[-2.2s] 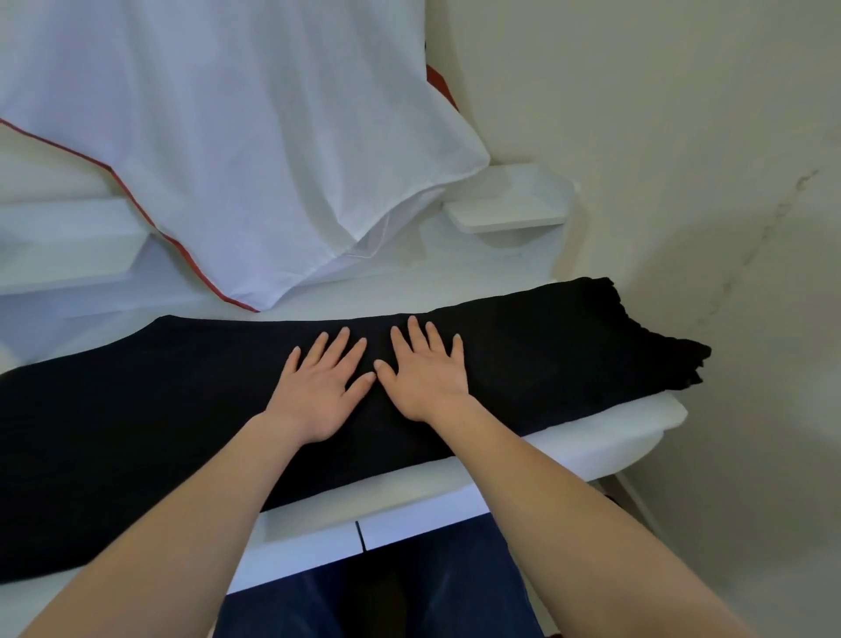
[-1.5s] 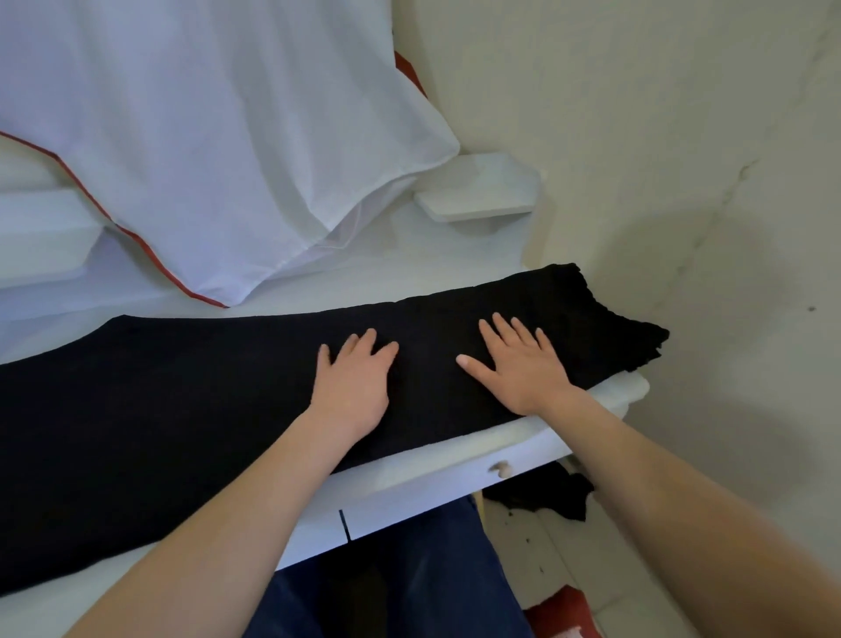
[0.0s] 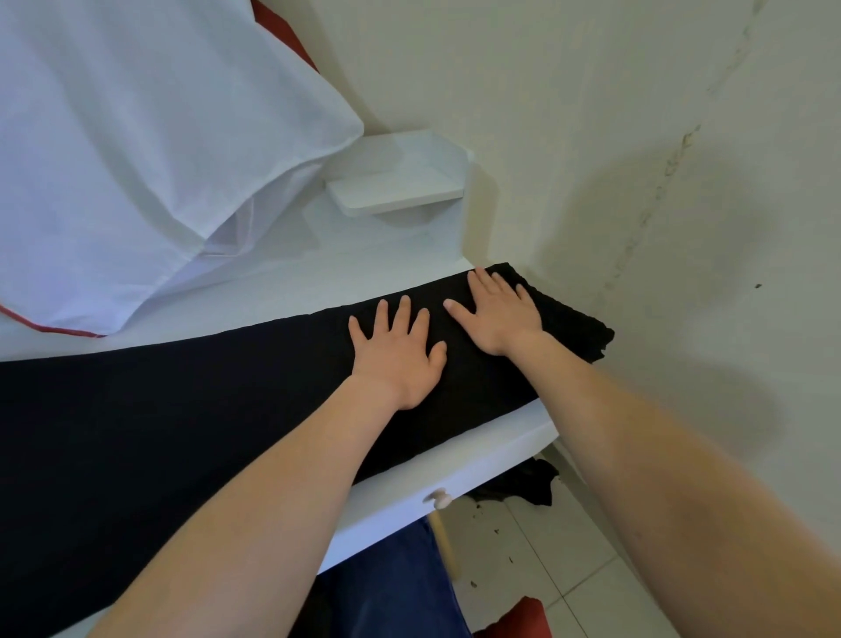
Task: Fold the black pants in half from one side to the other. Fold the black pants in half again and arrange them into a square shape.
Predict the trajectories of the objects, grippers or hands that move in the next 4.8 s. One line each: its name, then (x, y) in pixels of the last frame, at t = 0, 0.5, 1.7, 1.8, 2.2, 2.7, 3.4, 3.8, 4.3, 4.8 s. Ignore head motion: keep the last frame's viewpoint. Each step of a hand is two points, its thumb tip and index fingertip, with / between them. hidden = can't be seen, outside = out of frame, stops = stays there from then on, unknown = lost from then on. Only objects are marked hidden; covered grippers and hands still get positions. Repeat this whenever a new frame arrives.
black pants: (197, 421) (237, 417) (272, 400) (265, 398) (215, 414) (157, 421) (157, 430) (143, 426) (139, 430) (139, 433)
left hand: (440, 339)/(423, 304) (481, 337)/(445, 299) (524, 305)/(494, 253) (516, 318)/(490, 261) (484, 306)/(474, 308) (304, 256)/(396, 270) (359, 307)/(376, 316) (371, 303)/(365, 315) (344, 329)/(327, 314) (325, 318)/(322, 308)
right hand: (449, 300)/(473, 271) (513, 296)/(522, 340) (540, 198)/(568, 203) (526, 207)/(547, 207) (465, 245)/(473, 234) (382, 323)/(384, 299) (351, 371)/(351, 345) (400, 309)/(405, 271) (379, 335)/(389, 291) (380, 342)/(387, 302)

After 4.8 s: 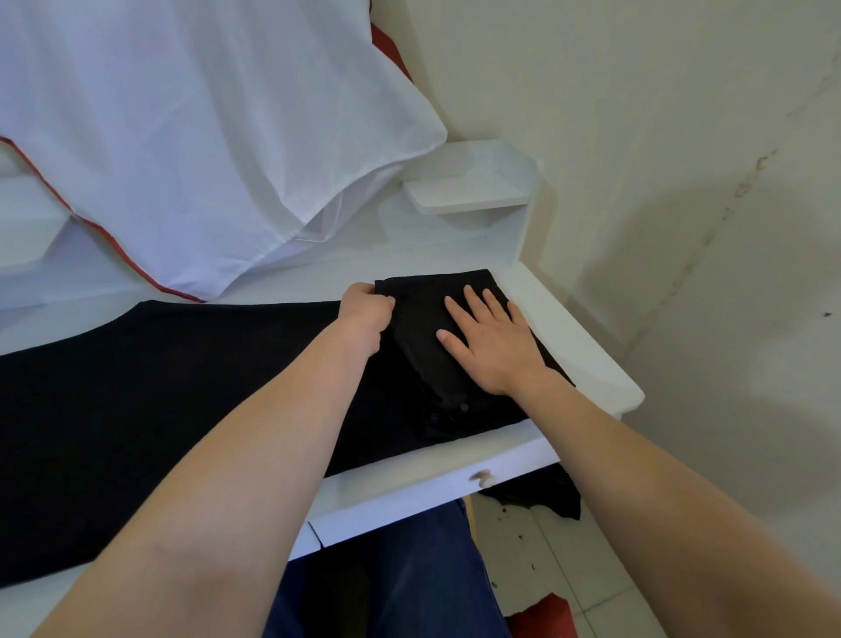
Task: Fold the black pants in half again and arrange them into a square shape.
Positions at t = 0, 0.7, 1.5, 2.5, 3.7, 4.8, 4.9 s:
black pants: (223, 388) (229, 394) (228, 392) (300, 384) (223, 383) (247, 395) (249, 393)
left hand: (391, 304)/(388, 296) (424, 321)/(419, 286) (429, 342)/(396, 308) (521, 342)/(487, 319) (340, 281)/(414, 305) (405, 342)/(384, 301) (405, 341)/(385, 303)
right hand: (442, 330)/(450, 295) (424, 367)/(418, 321) (462, 327)/(506, 286) (550, 268)/(587, 250) (357, 274)/(392, 289) (408, 329)/(425, 293) (409, 330)/(426, 293)

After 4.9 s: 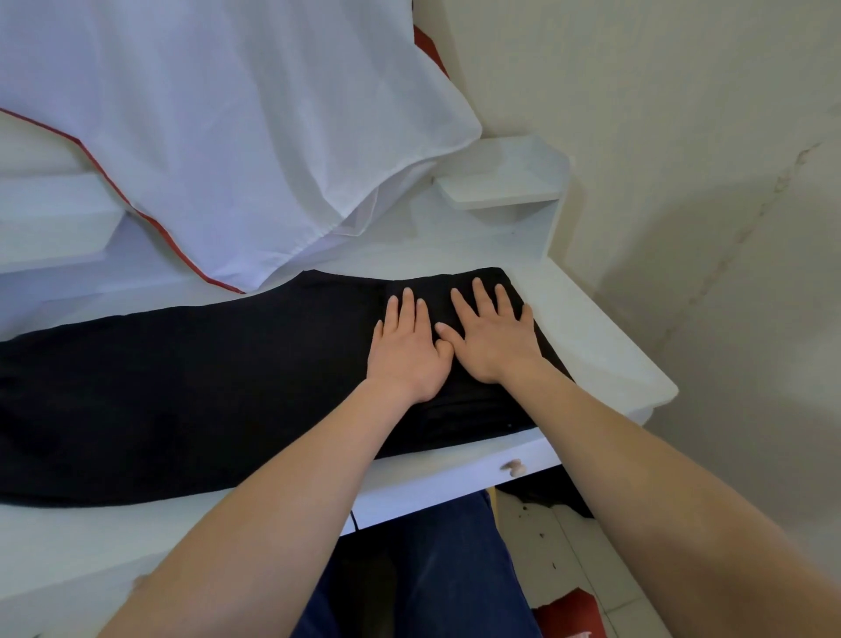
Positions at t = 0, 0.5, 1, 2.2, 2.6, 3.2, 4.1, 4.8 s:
black pants: (289, 379) (283, 381) (276, 378) (297, 366) (273, 366) (247, 360) (276, 364) (281, 380)
left hand: (438, 332)/(418, 295) (451, 352)/(415, 315) (443, 360)/(404, 322) (451, 330)/(471, 337) (354, 271)/(424, 305) (346, 284)/(369, 311) (383, 309)/(348, 276) (400, 348)/(372, 311)
right hand: (442, 322)/(457, 286) (461, 317)/(474, 287) (484, 327)/(532, 297) (450, 244)/(468, 231) (359, 282)/(392, 255) (350, 310)/(369, 281) (397, 304)/(410, 270) (401, 326)/(407, 287)

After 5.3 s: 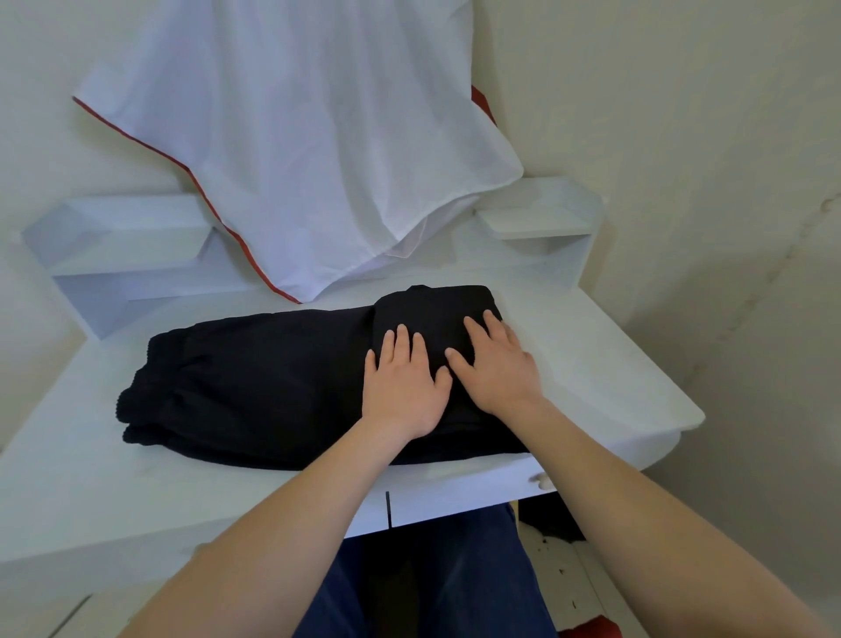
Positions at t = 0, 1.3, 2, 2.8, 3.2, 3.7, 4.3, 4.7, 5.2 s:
black pants: (328, 379) (407, 389) (370, 391) (339, 357) (337, 372) (330, 382) (340, 377) (350, 381) (359, 369)
left hand: (440, 362)/(414, 328) (430, 337)/(426, 350) (360, 388)/(356, 346) (237, 290)/(284, 324) (281, 327)/(260, 305) (309, 345)/(301, 308) (297, 340)/(243, 335) (325, 326)/(312, 297) (308, 303)/(298, 282)
right hand: (451, 349)/(470, 314) (453, 267)/(474, 268) (351, 281)/(348, 266) (247, 337)/(249, 349) (344, 321)/(343, 297) (322, 351)/(327, 313) (352, 350)/(379, 311) (355, 334)/(358, 289) (365, 337)/(386, 301)

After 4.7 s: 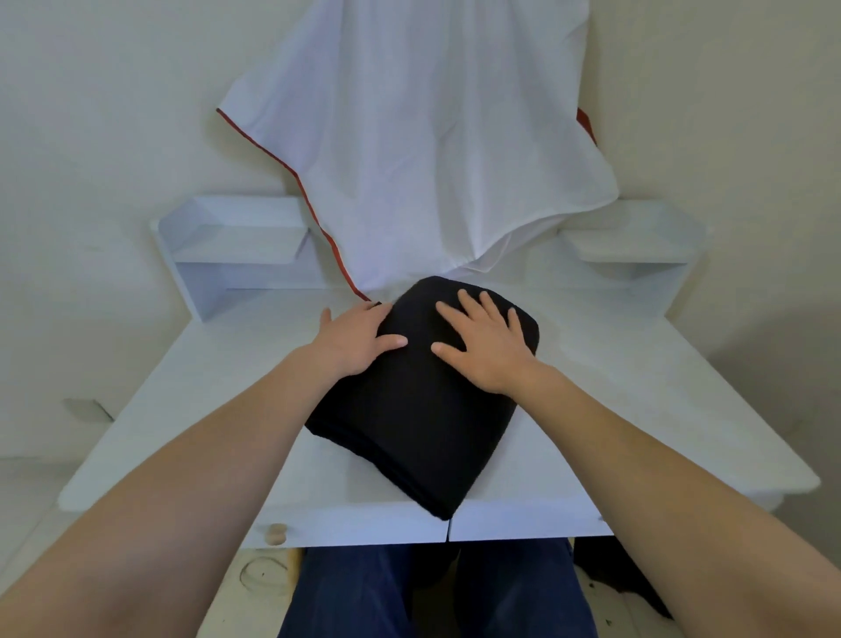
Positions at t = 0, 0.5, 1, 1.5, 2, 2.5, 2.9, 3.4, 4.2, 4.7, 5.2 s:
black pants: (423, 388) (433, 377) (441, 359) stops
left hand: (404, 331)/(393, 301) (392, 307)/(383, 286) (341, 296)/(338, 316) (345, 288)/(339, 299) (352, 284)/(340, 286) (347, 304)/(333, 338) (332, 306)/(322, 350) (345, 302)/(325, 303) (432, 337)/(404, 296) (417, 335)/(390, 296) (414, 337)/(386, 302)
right hand: (434, 342)/(439, 298) (443, 346)/(463, 313) (508, 290)/(528, 315) (497, 282)/(505, 300) (510, 286)/(516, 313) (544, 301)/(553, 328) (543, 311)/(558, 340) (535, 309)/(558, 307) (453, 337)/(474, 299) (454, 334)/(474, 293) (452, 341)/(473, 304)

